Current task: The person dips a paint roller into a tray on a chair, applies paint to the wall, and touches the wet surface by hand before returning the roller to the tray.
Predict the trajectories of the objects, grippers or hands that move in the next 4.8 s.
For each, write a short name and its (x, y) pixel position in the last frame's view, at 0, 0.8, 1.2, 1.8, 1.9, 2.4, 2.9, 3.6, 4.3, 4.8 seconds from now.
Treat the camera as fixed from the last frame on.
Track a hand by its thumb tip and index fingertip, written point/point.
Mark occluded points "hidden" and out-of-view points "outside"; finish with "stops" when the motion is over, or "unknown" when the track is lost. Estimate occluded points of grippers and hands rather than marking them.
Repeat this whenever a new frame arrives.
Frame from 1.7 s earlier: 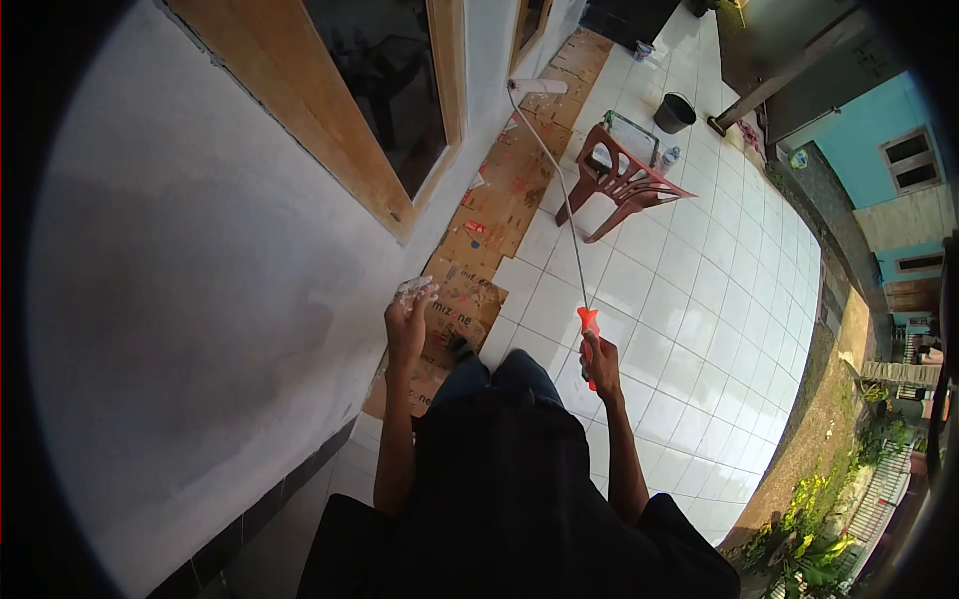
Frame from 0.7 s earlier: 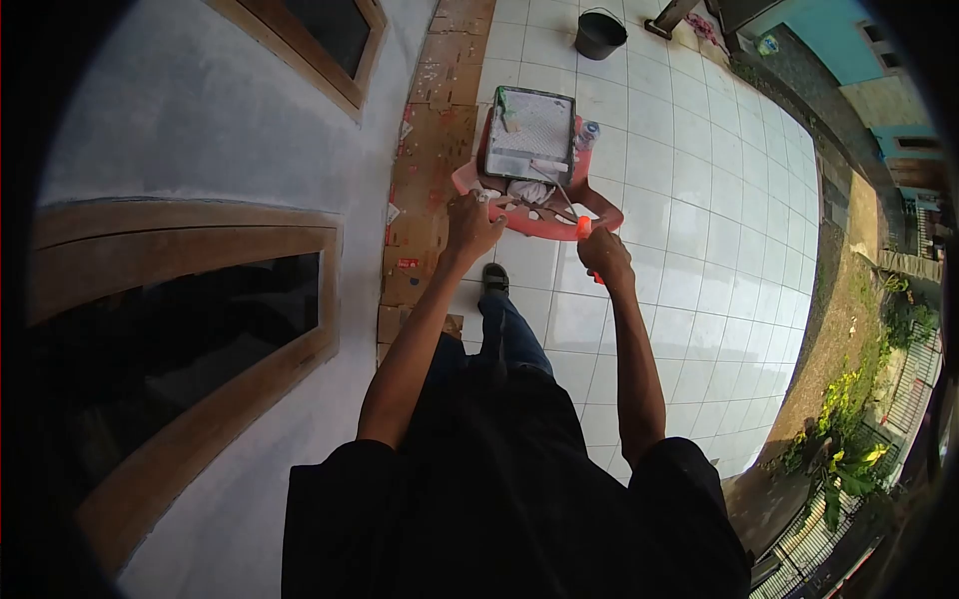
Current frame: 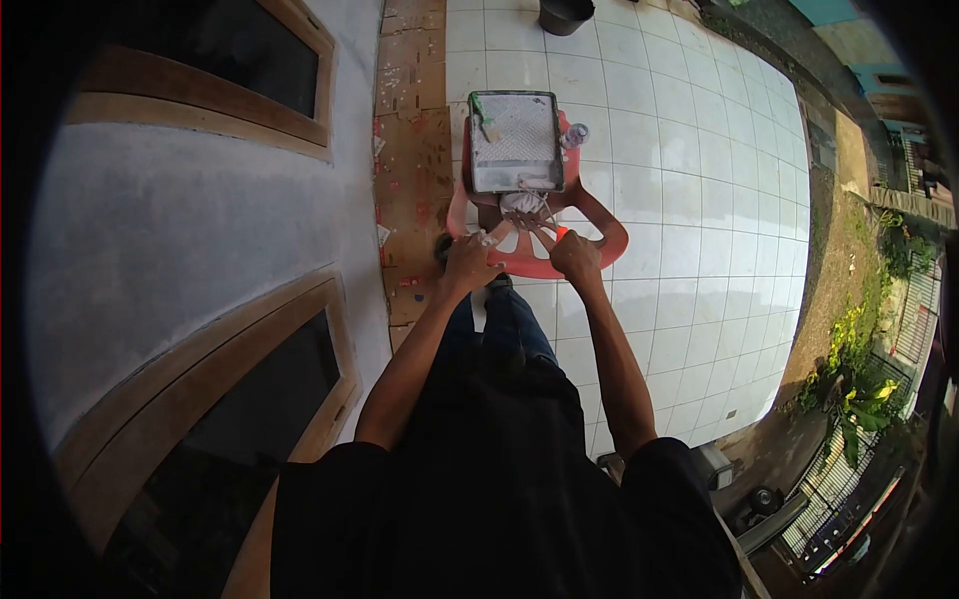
paint roller with orange handle: (536, 211) (545, 213) (533, 182) (507, 199) (506, 198) (519, 204) (549, 195) (556, 186) (515, 195) (555, 170)
right hand: (549, 235)/(565, 243) (562, 251)/(566, 251) (542, 196)/(552, 192) (519, 239)/(522, 241) (518, 238)/(521, 241) (538, 246)/(543, 244) (572, 237)/(575, 233) (587, 200)/(593, 202) (535, 231)/(537, 233) (572, 229)/(578, 214)

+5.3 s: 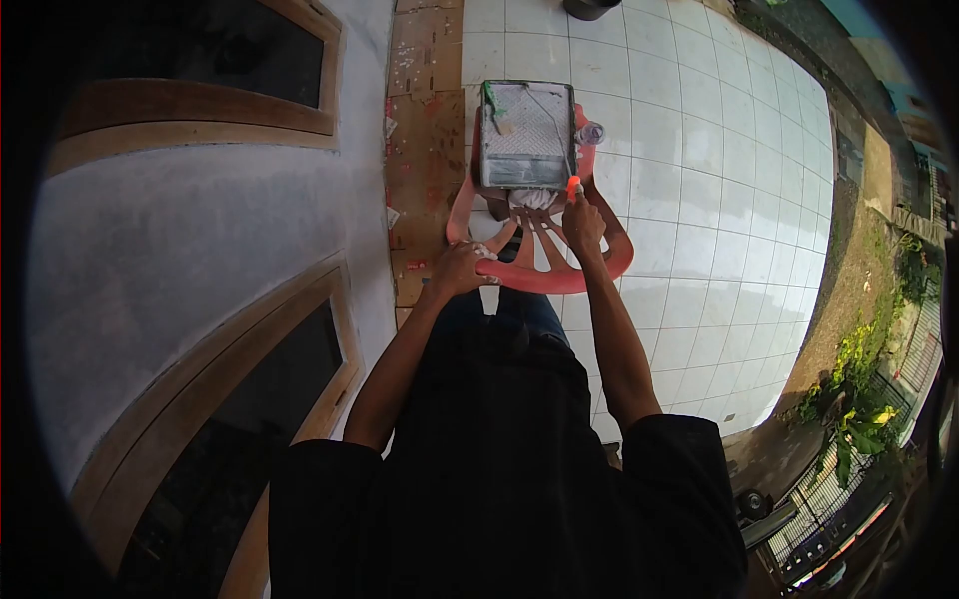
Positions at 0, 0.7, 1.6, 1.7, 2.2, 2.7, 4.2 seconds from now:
paint roller with orange handle: (560, 144) (565, 162) (574, 148) (574, 146) (571, 171) (572, 213) (544, 214)
right hand: (569, 201)/(579, 186) (579, 226)/(585, 209) (591, 211)/(595, 200) (589, 204)/(594, 195) (579, 238)/(587, 227) (587, 276)/(597, 258) (554, 266)/(557, 264)

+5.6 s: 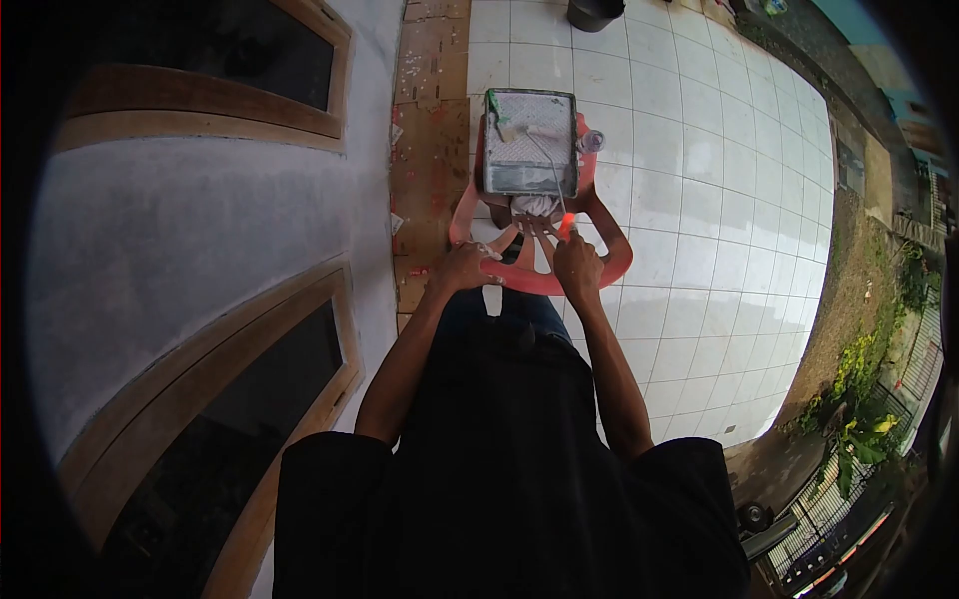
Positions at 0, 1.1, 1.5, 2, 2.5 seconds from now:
paint roller with orange handle: (557, 183) (557, 193) (552, 170) (558, 204) (554, 188)
right hand: (563, 242)/(573, 230) (566, 256)/(575, 241) (555, 235)/(561, 231) (569, 268)/(576, 250) (559, 247)/(565, 243)

